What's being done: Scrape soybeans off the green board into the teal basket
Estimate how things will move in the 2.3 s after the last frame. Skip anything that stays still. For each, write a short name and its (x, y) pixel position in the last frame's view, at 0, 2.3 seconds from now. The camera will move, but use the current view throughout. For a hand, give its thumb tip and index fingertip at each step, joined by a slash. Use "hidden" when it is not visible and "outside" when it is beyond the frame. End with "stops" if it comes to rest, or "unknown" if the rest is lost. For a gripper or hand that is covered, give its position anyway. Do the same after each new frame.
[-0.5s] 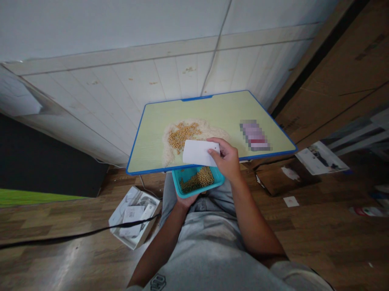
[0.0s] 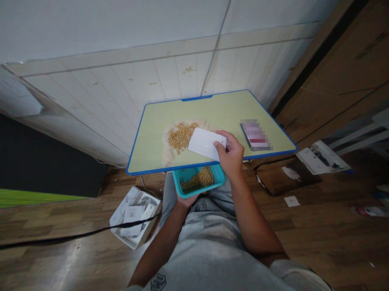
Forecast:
white plastic scraper: (207, 144) (217, 135)
right hand: (214, 144)/(213, 134) (223, 134)/(223, 125)

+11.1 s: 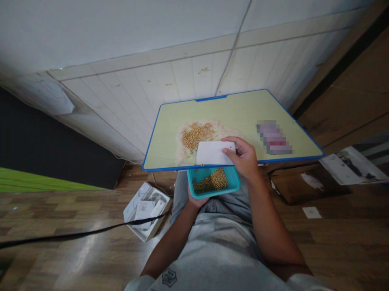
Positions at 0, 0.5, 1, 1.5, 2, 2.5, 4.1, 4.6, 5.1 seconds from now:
white plastic scraper: (216, 154) (216, 154) (215, 154) (206, 153) (208, 147) (202, 147) (210, 145) (213, 144) (225, 136)
right hand: (222, 150)/(220, 143) (222, 150)/(220, 143) (221, 151)/(219, 144) (212, 150)/(209, 143) (213, 145)/(211, 138) (208, 144)/(204, 138) (217, 145)/(216, 135) (219, 145)/(218, 136) (230, 135)/(231, 126)

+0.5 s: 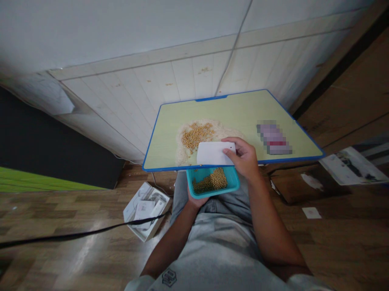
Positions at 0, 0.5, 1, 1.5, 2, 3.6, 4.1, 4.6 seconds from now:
white plastic scraper: (216, 154) (215, 154) (207, 154) (208, 147) (202, 147) (210, 145) (213, 144) (225, 136)
right hand: (222, 150)/(220, 143) (221, 151)/(219, 144) (212, 150)/(209, 143) (214, 145)/(212, 138) (208, 144)/(204, 138) (217, 145)/(216, 135) (220, 145)/(219, 136) (231, 135)/(231, 126)

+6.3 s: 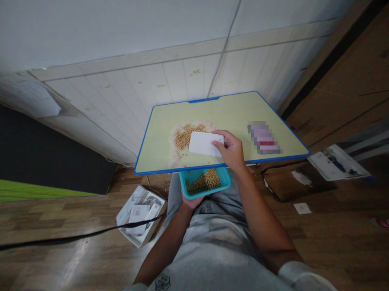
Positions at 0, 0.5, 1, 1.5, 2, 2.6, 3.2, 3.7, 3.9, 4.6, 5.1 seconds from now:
white plastic scraper: (207, 144) (198, 144) (194, 148) (194, 154) (197, 155) (208, 150) (235, 143) (238, 136) (230, 132) (211, 134) (208, 116)
right hand: (212, 143)/(210, 135) (203, 143)/(199, 135) (199, 145)/(195, 140) (199, 149)/(195, 143) (202, 151)/(198, 145) (215, 147)/(212, 141) (242, 142)/(247, 135) (244, 141)/(249, 135) (236, 136)/(236, 132) (219, 136)/(216, 132) (214, 118)/(211, 113)

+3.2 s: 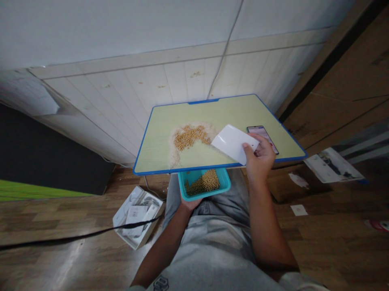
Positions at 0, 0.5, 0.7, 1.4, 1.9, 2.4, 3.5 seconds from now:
white plastic scraper: (235, 144) (237, 137) (229, 133) (211, 135) (208, 117) (203, 129) (195, 118)
left hand: (186, 180)/(195, 175) (187, 180)/(195, 176) (187, 179)/(196, 175) (188, 178)/(197, 174) (189, 175)/(201, 170) (187, 177)/(198, 171) (186, 175)/(197, 173)
right hand: (241, 143)/(246, 136) (243, 142)/(248, 137) (235, 137)/(236, 133) (218, 137)/(215, 133) (214, 119)/(211, 115) (211, 130)/(206, 129) (202, 121)/(201, 122)

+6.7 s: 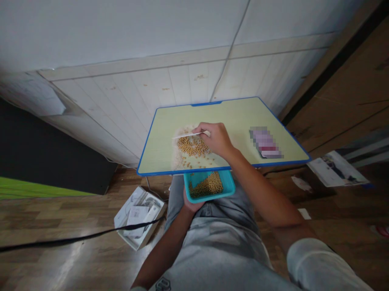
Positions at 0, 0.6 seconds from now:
white plastic scraper: (189, 135) (197, 143)
right hand: (199, 134)/(191, 136) (206, 141)/(198, 146)

